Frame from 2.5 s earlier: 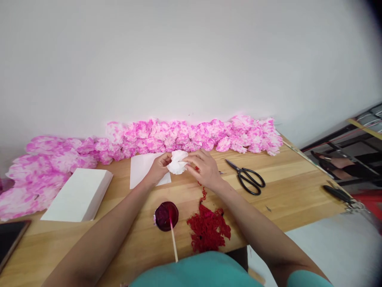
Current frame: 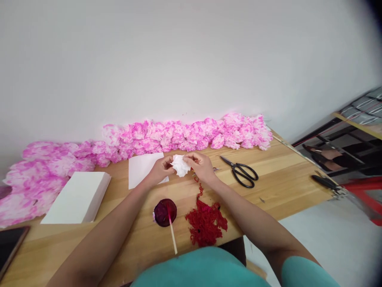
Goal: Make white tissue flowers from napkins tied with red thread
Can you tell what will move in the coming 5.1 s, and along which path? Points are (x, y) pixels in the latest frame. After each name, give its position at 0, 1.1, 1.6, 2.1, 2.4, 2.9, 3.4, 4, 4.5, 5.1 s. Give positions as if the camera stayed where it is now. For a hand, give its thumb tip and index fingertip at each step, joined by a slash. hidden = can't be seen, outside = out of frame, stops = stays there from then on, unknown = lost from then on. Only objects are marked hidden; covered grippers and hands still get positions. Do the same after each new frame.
white tissue flower: (181, 165) (174, 160) (176, 161) (177, 164) (177, 162) (176, 160) (177, 162) (178, 161) (177, 161) (174, 157)
left hand: (178, 170)/(178, 165) (175, 165)/(175, 155) (176, 165)/(176, 157) (178, 169)/(179, 160) (176, 167)/(177, 159) (175, 166)/(176, 158) (175, 168)/(177, 161) (175, 168)/(177, 162) (175, 168)/(178, 160) (174, 162)/(174, 154)
right hand: (184, 158)/(183, 159) (187, 157)/(186, 159) (185, 159)/(186, 162) (182, 162)/(181, 161) (187, 159)/(185, 159) (186, 159)/(185, 162) (179, 166)/(180, 162) (188, 159)/(188, 161) (180, 164)/(182, 162) (184, 162)/(183, 163)

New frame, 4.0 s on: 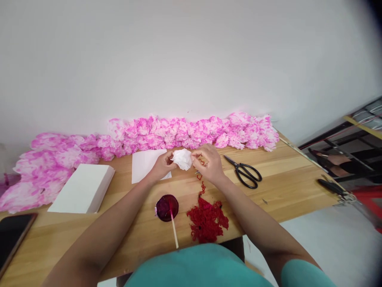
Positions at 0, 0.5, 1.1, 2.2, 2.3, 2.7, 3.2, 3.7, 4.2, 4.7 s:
left hand: (178, 165)/(180, 159) (178, 165)/(182, 157) (177, 159)/(177, 151) (181, 167)/(182, 161) (179, 166)/(181, 159) (178, 162)/(179, 157) stops
right hand: (192, 156)/(192, 159) (183, 162)/(185, 159) (188, 159)/(187, 160) (181, 160)/(181, 159) (187, 154)/(188, 155) (180, 166)/(181, 160) (187, 157)/(187, 158) (187, 157)/(186, 158) (194, 151)/(193, 152) (188, 157)/(187, 141)

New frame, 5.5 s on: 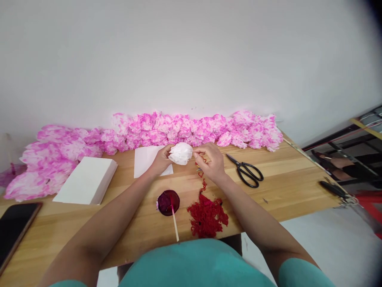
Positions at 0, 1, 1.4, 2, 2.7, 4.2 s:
right hand: (196, 153)/(194, 154) (188, 162)/(187, 163) (188, 158)/(188, 159) (192, 154)/(191, 152) (193, 154)/(191, 154) (190, 156)/(189, 158)

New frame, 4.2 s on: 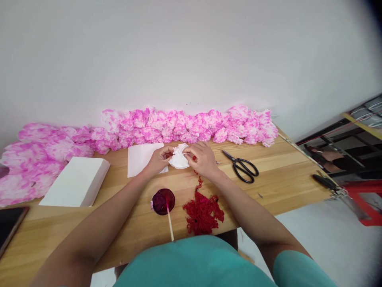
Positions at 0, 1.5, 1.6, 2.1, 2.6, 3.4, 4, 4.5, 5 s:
right hand: (185, 153)/(184, 155) (186, 156)/(184, 156) (186, 155)/(186, 155) (188, 151)/(186, 152) (186, 151)/(184, 151) (193, 148)/(192, 151) (190, 152)/(189, 150) (189, 151)/(186, 148) (184, 155)/(185, 157)

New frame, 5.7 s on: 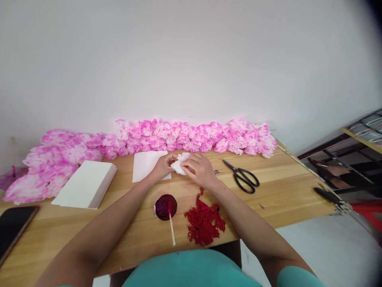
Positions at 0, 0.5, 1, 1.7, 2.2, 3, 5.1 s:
white tissue flower: (181, 163) (180, 161) (189, 166) (187, 160) (181, 158) (179, 158) (184, 162)
left hand: (183, 169)/(181, 161) (180, 166)/(177, 158) (180, 163)/(177, 161) (184, 169)/(182, 152) (178, 161)/(175, 148) (172, 162)/(174, 147) unknown
right hand: (183, 166)/(181, 167) (191, 161)/(188, 158) (194, 157)/(193, 159) (195, 154)/(195, 158) (196, 154)/(195, 157) (189, 159)/(187, 157) (189, 159)/(186, 158)

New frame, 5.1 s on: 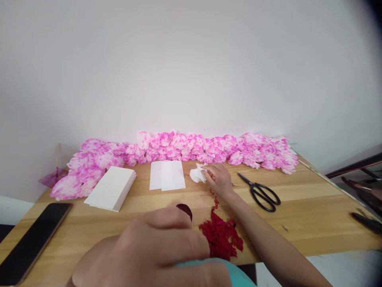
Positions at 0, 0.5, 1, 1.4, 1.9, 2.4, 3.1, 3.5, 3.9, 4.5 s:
white tissue flower: (198, 173) (197, 174) (198, 172) (207, 168) (207, 173) (207, 173) (206, 174) (201, 172) (198, 169) (196, 169)
right hand: (203, 171)/(200, 169) (204, 171)/(201, 169) (207, 169)/(202, 168) (213, 164)/(210, 162) (210, 167)/(205, 166) (209, 167)/(204, 166) (208, 167)/(203, 166) (206, 170)/(201, 169) (217, 163)/(212, 162) (204, 171)/(202, 172)

